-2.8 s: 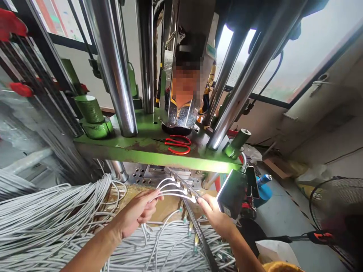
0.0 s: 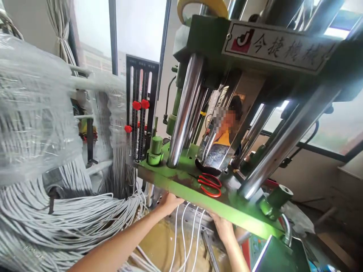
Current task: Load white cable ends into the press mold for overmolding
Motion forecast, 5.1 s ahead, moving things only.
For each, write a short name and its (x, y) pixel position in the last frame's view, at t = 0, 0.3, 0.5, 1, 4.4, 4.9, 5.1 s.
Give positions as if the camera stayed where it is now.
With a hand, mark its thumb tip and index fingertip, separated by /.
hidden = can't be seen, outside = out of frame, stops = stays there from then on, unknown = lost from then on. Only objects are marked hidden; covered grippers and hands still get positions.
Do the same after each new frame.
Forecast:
long metal fixture bar: (210, 251) (210, 251) (210, 251) (210, 251) outside (220, 266) (217, 255)
bunch of white cables: (190, 225) (188, 226) (186, 227) (187, 230) (187, 241) stops

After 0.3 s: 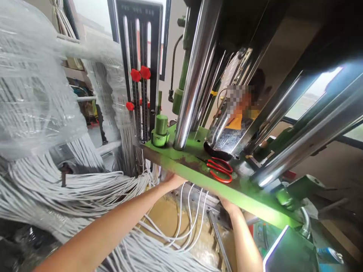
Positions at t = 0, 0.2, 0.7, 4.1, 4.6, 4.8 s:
long metal fixture bar: (219, 240) (219, 240) (219, 240) (232, 271) (227, 249) (224, 239)
bunch of white cables: (193, 205) (192, 206) (193, 209) (193, 221) stops

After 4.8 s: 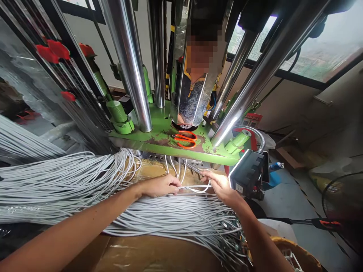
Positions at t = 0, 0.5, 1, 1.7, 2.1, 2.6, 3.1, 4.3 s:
long metal fixture bar: (200, 173) (204, 180) (204, 180) (204, 180) (202, 174) (194, 198) (194, 195) (195, 200)
bunch of white cables: (192, 188) (192, 189) (180, 236) (178, 224) (171, 212) (183, 233) (183, 231) (177, 213)
left hand: (178, 191)/(177, 196) (178, 191)/(180, 191) (165, 255)/(168, 255) (183, 226)/(183, 234) (182, 213)/(184, 211) (180, 230)/(194, 231) (180, 227)/(196, 228) (182, 211)/(189, 211)
right hand: (213, 177)/(206, 174) (207, 193)/(204, 181) (196, 213)/(193, 206) (189, 218)/(182, 197) (213, 181)/(208, 176) (199, 219)/(196, 199) (198, 219)/(197, 199) (191, 222)/(196, 200)

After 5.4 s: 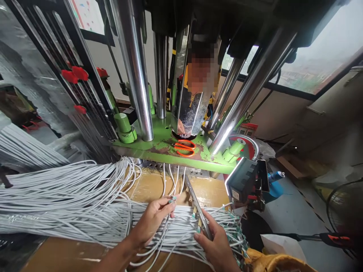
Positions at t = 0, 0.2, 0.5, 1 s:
bunch of white cables: (169, 212) (175, 205) (180, 212) (181, 209)
left hand: (176, 201)/(174, 213) (183, 202)/(184, 200) (186, 206)/(194, 208) (187, 202)/(194, 203)

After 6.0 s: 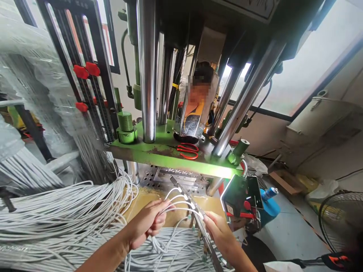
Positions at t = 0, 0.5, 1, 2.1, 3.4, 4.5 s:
long metal fixture bar: (188, 198) (200, 222) (204, 214) (203, 210) stops
bunch of white cables: (175, 202) (175, 228) (176, 231) (182, 228) (176, 226) (177, 229)
left hand: (171, 198)/(172, 208) (171, 237)/(176, 244) (172, 242)/(175, 265) (179, 228)/(177, 248) (179, 221)/(178, 231) (177, 228)/(176, 238)
right hand: (204, 214)/(200, 227) (216, 251)/(210, 240) (217, 233)/(214, 229) (188, 218)/(184, 217) (181, 222)/(176, 223) (179, 226)/(173, 226)

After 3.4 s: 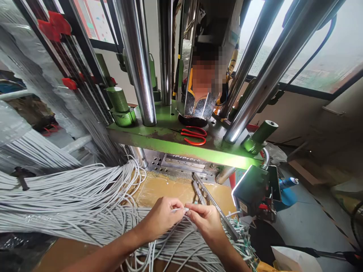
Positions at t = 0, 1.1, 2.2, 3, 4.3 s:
bunch of white cables: (181, 213) (182, 216) (172, 226) stops
left hand: (185, 209)/(184, 217) (183, 215)/(181, 223) (169, 227)/(172, 235) (172, 215)/(171, 224) (168, 221)/(167, 227)
right hand: (186, 211)/(181, 210) (184, 213)/(179, 212) (176, 218)/(174, 219) (175, 219)/(171, 218) (169, 222)/(167, 220)

